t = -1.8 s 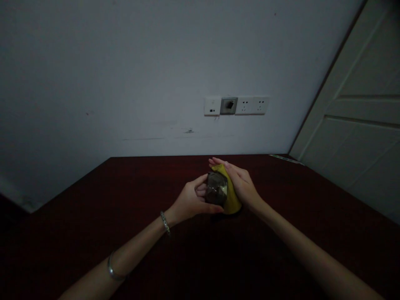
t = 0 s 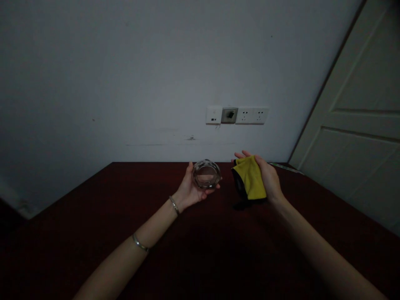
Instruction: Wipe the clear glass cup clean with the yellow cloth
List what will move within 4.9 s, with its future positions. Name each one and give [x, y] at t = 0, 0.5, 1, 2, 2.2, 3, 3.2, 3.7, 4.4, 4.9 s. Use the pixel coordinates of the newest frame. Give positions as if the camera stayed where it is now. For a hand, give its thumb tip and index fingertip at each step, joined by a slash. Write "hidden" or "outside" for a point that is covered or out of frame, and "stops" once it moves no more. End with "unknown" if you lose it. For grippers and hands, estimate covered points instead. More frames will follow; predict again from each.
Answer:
clear glass cup: [206, 175] [204, 168] [202, 172] [202, 172] [203, 174] [210, 184] [210, 183] [210, 181] [204, 174] [202, 172]
yellow cloth with black edging: [249, 179] [239, 183] [233, 191] [228, 200] [232, 192] [224, 182] [223, 180] [228, 178] stops
left hand: [192, 160]/[218, 178] [191, 154]/[215, 172] [189, 160]/[215, 176] [189, 160]/[215, 176] [190, 161]/[214, 177] [203, 168]/[222, 184] [202, 168]/[222, 184] [199, 166]/[221, 184] [191, 162]/[217, 176] [191, 160]/[214, 170]
right hand: [253, 154]/[241, 151] [240, 160]/[229, 162] [228, 169]/[223, 175] [228, 199]/[222, 179] [227, 188]/[221, 180] [227, 187]/[214, 172] [227, 186]/[214, 170] [232, 183]/[218, 163] [229, 181]/[218, 161] [228, 181]/[219, 161]

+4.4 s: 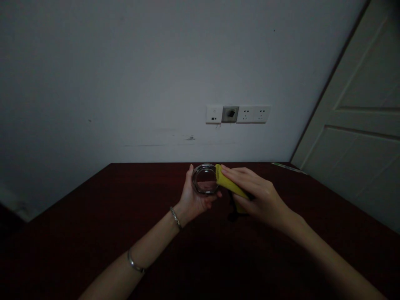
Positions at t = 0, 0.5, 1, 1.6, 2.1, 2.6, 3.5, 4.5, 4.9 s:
clear glass cup: [206, 180] [204, 178] [201, 176] [201, 175] [204, 173] [211, 173] [207, 185] [201, 180] [200, 176]
yellow cloth with black edging: [232, 187] [231, 187] [226, 191] [222, 193] [215, 194] [210, 196] [221, 192] [236, 191] [228, 192]
left hand: [191, 167]/[219, 182] [191, 165]/[216, 176] [189, 165]/[211, 177] [187, 166]/[209, 179] [189, 167]/[213, 174] [195, 165]/[218, 178] [204, 181]/[212, 181] [188, 167]/[216, 179] [187, 166]/[214, 179]
right hand: [234, 190]/[222, 169] [234, 190]/[224, 170] [230, 197]/[223, 179] [224, 202]/[215, 192] [223, 204]/[210, 198] [222, 215]/[205, 207] [231, 199]/[214, 193] [234, 190]/[224, 174] [229, 193]/[223, 180]

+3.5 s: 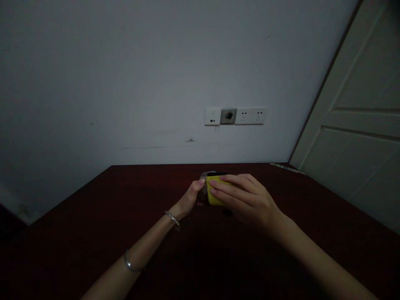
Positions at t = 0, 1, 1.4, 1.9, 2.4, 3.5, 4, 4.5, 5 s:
clear glass cup: [205, 185] [199, 180] [197, 177] [199, 176] [204, 175] [209, 188] [204, 184] [199, 180] [199, 176]
yellow cloth with black edging: [216, 190] [230, 189] [222, 190] [209, 191] [210, 191] [232, 189] [232, 191] [225, 191] [212, 198]
left hand: [201, 181]/[209, 181] [186, 168]/[212, 179] [185, 167]/[210, 179] [188, 168]/[208, 176] [191, 166]/[215, 176] [202, 180]/[215, 186] [188, 170]/[216, 186] [187, 169]/[210, 185] [186, 168]/[210, 176]
right hand: [226, 197]/[210, 192] [229, 189]/[218, 173] [224, 192]/[217, 179] [216, 206]/[204, 200] [218, 209]/[204, 203] [235, 190]/[224, 173] [234, 189]/[224, 172] [228, 195]/[218, 180] [219, 210]/[207, 200]

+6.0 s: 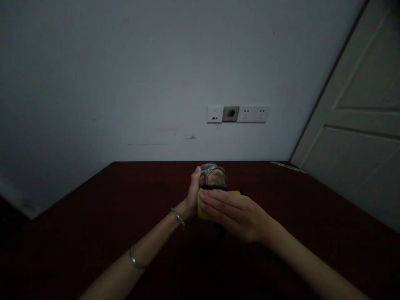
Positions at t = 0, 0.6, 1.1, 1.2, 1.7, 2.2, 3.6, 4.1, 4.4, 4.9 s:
clear glass cup: [212, 177] [213, 176] [206, 186] [205, 185] [206, 186] [208, 188] [211, 175] [215, 176] [217, 176] [204, 184]
yellow cloth with black edging: [211, 205] [219, 193] [217, 188] [216, 188] [219, 187] [219, 187] [221, 193] [221, 193] [223, 192] [224, 187]
left hand: [198, 163]/[217, 179] [205, 167]/[223, 179] [201, 169]/[216, 191] [203, 170]/[218, 190] [205, 170]/[219, 191] [201, 170]/[218, 195] [195, 165]/[218, 177] unknown
right hand: [219, 218]/[201, 207] [222, 206]/[204, 198] [220, 203]/[208, 188] [217, 207]/[207, 191] [220, 202]/[208, 193] [221, 200]/[211, 190] [211, 214]/[203, 202] [215, 212]/[202, 201] [217, 209]/[206, 196] [219, 197]/[211, 186]

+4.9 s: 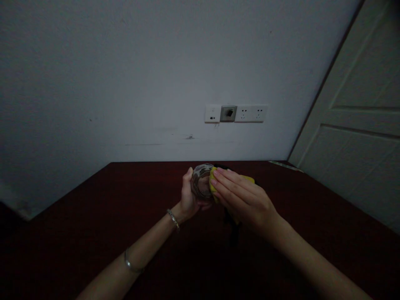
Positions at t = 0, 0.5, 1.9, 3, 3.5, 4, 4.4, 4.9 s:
clear glass cup: [203, 182] [202, 178] [205, 180] [212, 179] [204, 181] [217, 177] [204, 182] [206, 184]
yellow cloth with black edging: [223, 185] [220, 192] [219, 197] [216, 208] [219, 203] [216, 207] [219, 207] [221, 205]
left hand: [193, 167]/[213, 191] [188, 165]/[213, 179] [194, 167]/[211, 183] [200, 169]/[212, 184] [194, 168]/[211, 181] [205, 173]/[215, 187] [194, 169]/[209, 182] [199, 168]/[214, 181]
right hand: [218, 196]/[210, 184] [214, 202]/[207, 190] [214, 202]/[207, 192] [208, 206]/[202, 196] [216, 196]/[209, 188] [211, 201]/[204, 191] [215, 201]/[206, 194] [219, 196]/[210, 188]

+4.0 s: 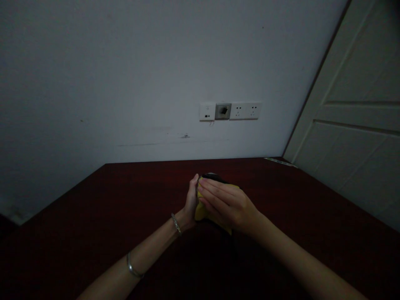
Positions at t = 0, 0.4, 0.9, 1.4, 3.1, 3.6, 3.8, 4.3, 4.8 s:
clear glass cup: [211, 177] [198, 181] [200, 184] [205, 179] hidden [195, 177] [204, 180] [198, 182] [208, 178]
yellow cloth with black edging: [209, 208] [212, 208] [213, 205] [209, 216] [210, 211] [211, 206] [210, 213] [215, 208] [211, 212]
left hand: [199, 173]/[209, 187] [187, 169]/[203, 182] [192, 168]/[208, 181] [194, 166]/[211, 183] unknown
right hand: [205, 202]/[197, 192] [207, 202]/[199, 194] [212, 196]/[203, 189] [204, 212]/[194, 203] [206, 206]/[197, 196] [209, 201]/[200, 193] [204, 208]/[195, 198] [210, 196]/[201, 190] [207, 203]/[196, 196]

